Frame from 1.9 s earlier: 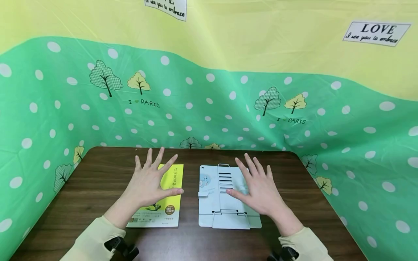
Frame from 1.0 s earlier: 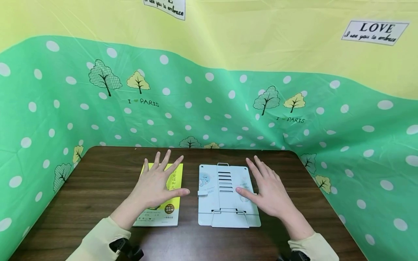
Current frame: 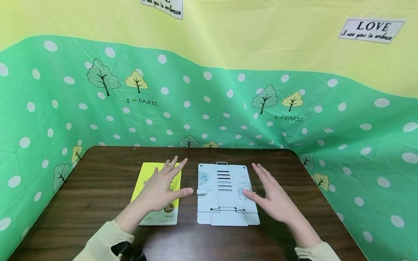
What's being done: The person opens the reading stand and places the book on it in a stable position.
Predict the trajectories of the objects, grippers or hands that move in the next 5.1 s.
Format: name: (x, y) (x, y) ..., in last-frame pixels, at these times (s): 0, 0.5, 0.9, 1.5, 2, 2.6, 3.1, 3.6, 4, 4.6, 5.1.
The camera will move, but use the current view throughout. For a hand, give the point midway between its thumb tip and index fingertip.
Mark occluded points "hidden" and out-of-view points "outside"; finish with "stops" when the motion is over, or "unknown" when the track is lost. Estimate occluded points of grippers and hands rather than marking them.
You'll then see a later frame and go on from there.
left hand: (195, 174) (198, 177) (201, 179) (206, 183) (210, 189) (215, 196) (219, 203) (220, 209) (221, 210) (220, 213) (220, 213)
right hand: (255, 177) (258, 180) (259, 183) (257, 188) (256, 194) (254, 197) (252, 201) (250, 207) (249, 207) (248, 211) (251, 210)

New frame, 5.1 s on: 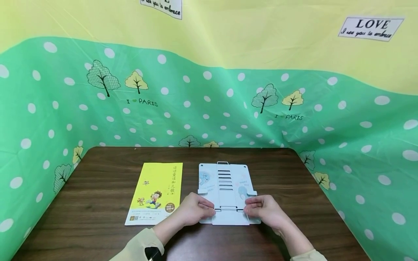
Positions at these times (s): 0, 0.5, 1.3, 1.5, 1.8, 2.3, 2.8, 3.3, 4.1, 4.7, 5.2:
right hand: (252, 209) (248, 211) (249, 213) (250, 213) (250, 213) (249, 214) (250, 215) (251, 214) (252, 216) (252, 217) (252, 219)

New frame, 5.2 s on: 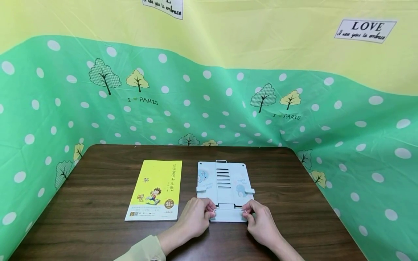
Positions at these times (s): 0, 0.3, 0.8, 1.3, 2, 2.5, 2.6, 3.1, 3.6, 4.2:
left hand: (221, 214) (221, 215) (221, 214) (220, 210) (207, 180) (202, 170) (202, 170) (203, 169) (203, 173) (205, 172)
right hand: (249, 215) (250, 216) (249, 216) (254, 211) (265, 186) (259, 175) (258, 174) stops

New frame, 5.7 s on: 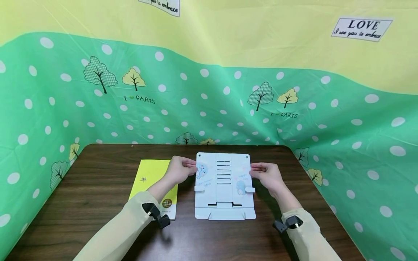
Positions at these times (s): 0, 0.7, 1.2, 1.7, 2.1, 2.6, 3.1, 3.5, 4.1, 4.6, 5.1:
left hand: (203, 167) (204, 168) (204, 168) (204, 170) (205, 171) (205, 173) (205, 173) (205, 171) (207, 163) (235, 165) (235, 162)
right hand: (257, 169) (260, 170) (262, 171) (264, 172) (265, 174) (266, 176) (268, 180) (268, 183) (268, 185) (269, 186) (266, 182)

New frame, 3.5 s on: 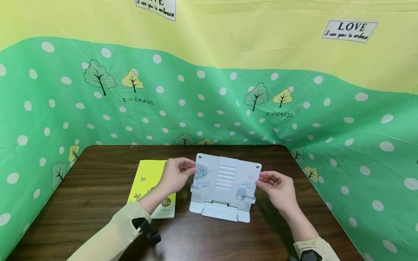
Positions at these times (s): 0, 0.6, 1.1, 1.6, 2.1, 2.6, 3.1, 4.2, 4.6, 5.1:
left hand: (202, 169) (204, 162) (231, 162) (232, 160) (233, 161) (235, 162) (236, 165) (236, 166) (234, 165) (232, 165)
right hand: (264, 180) (264, 183) (265, 183) (263, 179) (263, 180) (261, 185) (260, 191) (254, 193) (251, 194) (246, 195)

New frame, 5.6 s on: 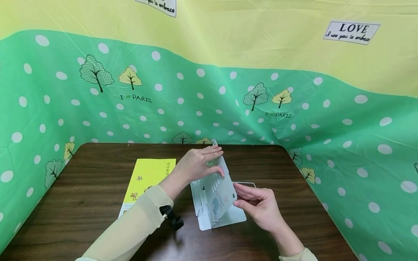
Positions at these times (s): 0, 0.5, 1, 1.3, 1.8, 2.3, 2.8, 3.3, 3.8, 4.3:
left hand: (230, 164) (228, 164) (228, 163) (227, 163) (227, 170) (231, 181) (229, 181) (226, 179) (223, 177) (221, 175)
right hand: (241, 195) (236, 195) (234, 193) (232, 193) (234, 192) (235, 191) (234, 189) (235, 189) stops

